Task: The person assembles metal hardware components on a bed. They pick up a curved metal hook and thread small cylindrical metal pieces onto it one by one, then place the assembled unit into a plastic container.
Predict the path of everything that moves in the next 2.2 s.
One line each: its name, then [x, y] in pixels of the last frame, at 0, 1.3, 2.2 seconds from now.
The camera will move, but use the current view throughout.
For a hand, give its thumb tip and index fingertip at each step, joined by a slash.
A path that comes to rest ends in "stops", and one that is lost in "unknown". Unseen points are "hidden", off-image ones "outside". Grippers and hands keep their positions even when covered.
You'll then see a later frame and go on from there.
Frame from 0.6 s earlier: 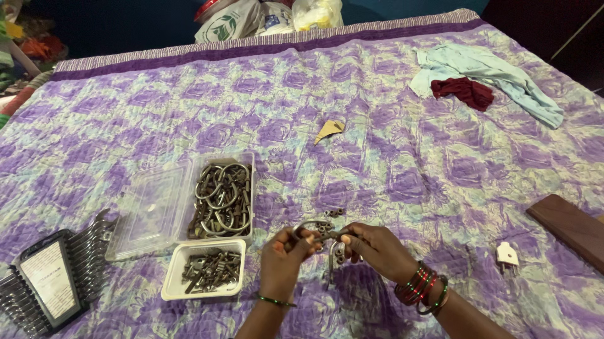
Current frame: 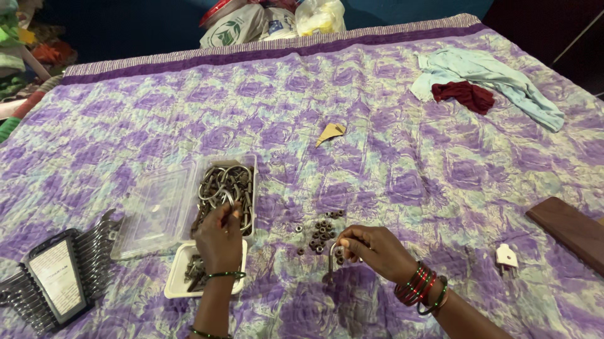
left hand: [232, 215]/[232, 204] [247, 225]/[248, 215] [324, 265]/[324, 259]
right hand: [344, 241]/[339, 245] [341, 244]/[342, 241] [357, 254]/[362, 250]

